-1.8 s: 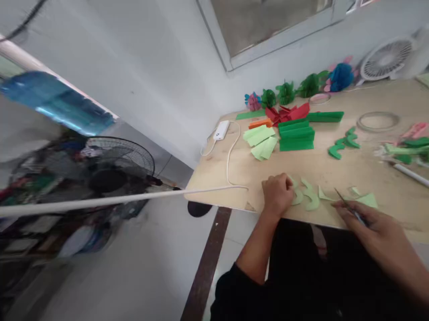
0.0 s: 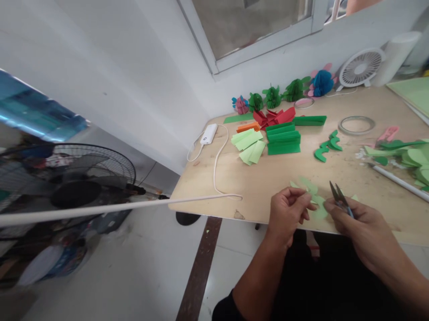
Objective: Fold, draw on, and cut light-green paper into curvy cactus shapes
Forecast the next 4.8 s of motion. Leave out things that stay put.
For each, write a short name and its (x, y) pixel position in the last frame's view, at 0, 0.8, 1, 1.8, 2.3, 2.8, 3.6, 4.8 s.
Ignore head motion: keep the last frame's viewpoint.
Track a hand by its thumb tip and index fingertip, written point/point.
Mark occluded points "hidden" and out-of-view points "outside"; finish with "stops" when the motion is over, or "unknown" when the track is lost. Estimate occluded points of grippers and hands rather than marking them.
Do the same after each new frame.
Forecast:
blue-handled thread snips: (342, 202) (344, 203) (344, 201) (354, 200) (354, 202) (353, 202) (352, 204) hidden
thin curvy light-green paper template: (313, 196) (312, 193) (314, 195) (322, 189) (324, 189) (324, 191) (323, 190) hidden
folded curvy light-green cactus cutout: (295, 185) (295, 185) (295, 185) (295, 185) (295, 185) (295, 185) (295, 185) (300, 197)
left hand: (315, 193)/(307, 198) (314, 186)/(308, 197) (316, 187)/(310, 198) (340, 211)/(326, 211) (330, 207)/(322, 210) (330, 208)/(322, 208) (332, 207)/(324, 210) (296, 214)/(297, 212)
right hand: (321, 206)/(325, 211) (329, 207)/(327, 210) (326, 207)/(331, 214) (329, 205)/(343, 215) (330, 206)/(351, 223) stops

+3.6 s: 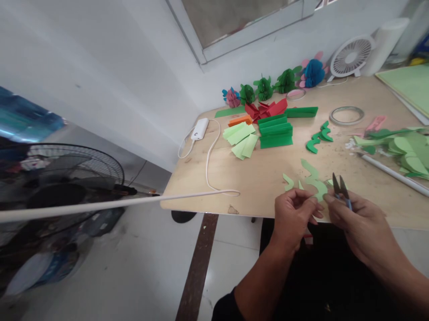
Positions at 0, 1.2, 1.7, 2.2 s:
blue-handled thread snips: (343, 193) hidden hidden (376, 193)
thin curvy light-green paper template: (315, 181) hidden hidden (345, 177)
folded curvy light-green cactus cutout: (288, 182) (293, 189) (273, 172) (293, 153)
left hand: (323, 197)/(315, 200) (290, 205)/(290, 204) (269, 186)/(272, 184) (292, 164)/(294, 158)

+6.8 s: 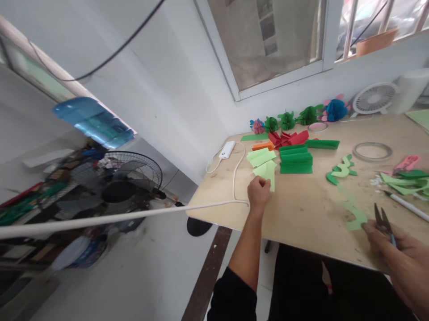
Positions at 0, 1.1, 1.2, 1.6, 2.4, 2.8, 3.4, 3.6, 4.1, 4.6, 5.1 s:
blue-handled thread snips: (385, 226) (361, 219) (359, 220) (351, 223) (327, 215) (326, 216) (335, 219) (335, 219) (342, 218) (349, 222) (385, 216)
thin curvy light-green paper template: (354, 210) (334, 209) (330, 211) (316, 216) (315, 216) (317, 217) (318, 217) (317, 216) (317, 215) (320, 219) (313, 217)
folded light-green paper rectangle: (269, 177) (313, 212) (319, 215) (318, 216) (318, 217) (318, 217) (319, 216) (319, 216) (319, 217) (322, 221) (314, 216)
left hand: (270, 180)/(268, 183) (308, 221)/(311, 216) (314, 225)/(313, 220) (316, 227)/(315, 222) (316, 227)/(314, 221) (317, 227)/(313, 222) (316, 227)/(314, 223) (317, 227)/(314, 222) (309, 215)/(312, 210) (312, 213)/(316, 204) (305, 224)/(295, 220)
right hand: (366, 224)/(365, 231) (343, 223)/(346, 227) unknown

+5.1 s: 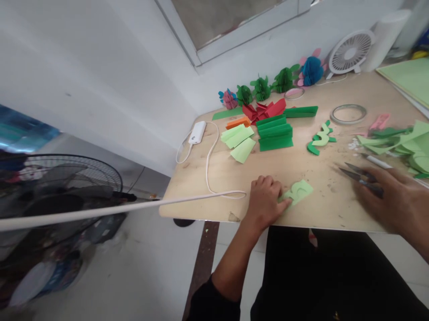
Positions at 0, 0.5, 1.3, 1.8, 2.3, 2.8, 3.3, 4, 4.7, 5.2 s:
folded light-green paper rectangle: (299, 192) (296, 192) (294, 196) (304, 200) (297, 198) stops
left hand: (290, 201)/(280, 198) (288, 207)/(282, 203) (288, 211)/(283, 202) (294, 212)/(296, 202) (289, 209)/(295, 204) (292, 211)/(295, 205) (294, 212)/(294, 206) (295, 209)/(290, 198) (293, 207)/(290, 200) (291, 206)/(290, 199)
right hand: (356, 180)/(360, 169) (341, 183)/(339, 172) (300, 185)/(309, 191) (310, 193)/(312, 190) (307, 198)/(307, 198) (306, 201)/(294, 187) (300, 208)/(288, 196) (304, 207)/(294, 201) (308, 208)/(299, 207) (311, 211)/(303, 211)

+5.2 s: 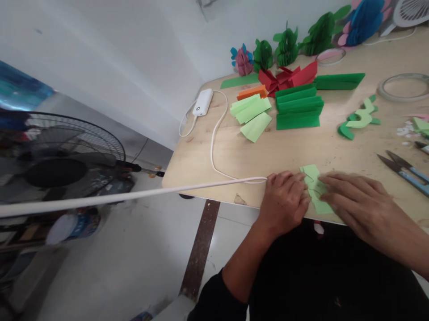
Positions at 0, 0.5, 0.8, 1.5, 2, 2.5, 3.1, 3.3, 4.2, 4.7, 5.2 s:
left hand: (308, 197)/(307, 189) (309, 199)/(308, 190) (310, 199)/(308, 191) (310, 198)/(309, 187) (310, 197)/(308, 189) (308, 197)/(308, 192) (307, 196)/(308, 192) (307, 197)/(308, 192) (308, 198)/(313, 188) (309, 200)/(312, 192) (310, 201)/(313, 196)

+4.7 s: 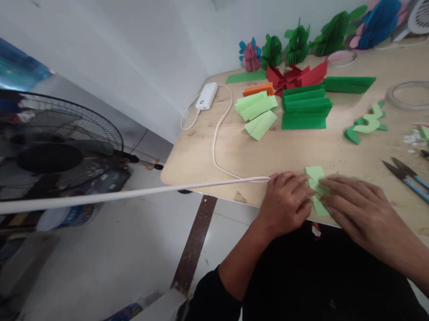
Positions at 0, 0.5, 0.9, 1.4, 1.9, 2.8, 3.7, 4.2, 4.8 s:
left hand: (310, 202)/(314, 194) (312, 203)/(314, 198) (313, 202)/(315, 195) (320, 203)/(315, 184) (316, 201)/(315, 186) (313, 202)/(314, 189) stops
right hand: (330, 209)/(319, 203) (332, 209)/(320, 203) (331, 210)/(321, 202) (331, 209)/(322, 204) (331, 209)/(322, 204) (333, 210)/(324, 206) (333, 209)/(323, 206) (332, 209)/(323, 207) (335, 208)/(329, 201)

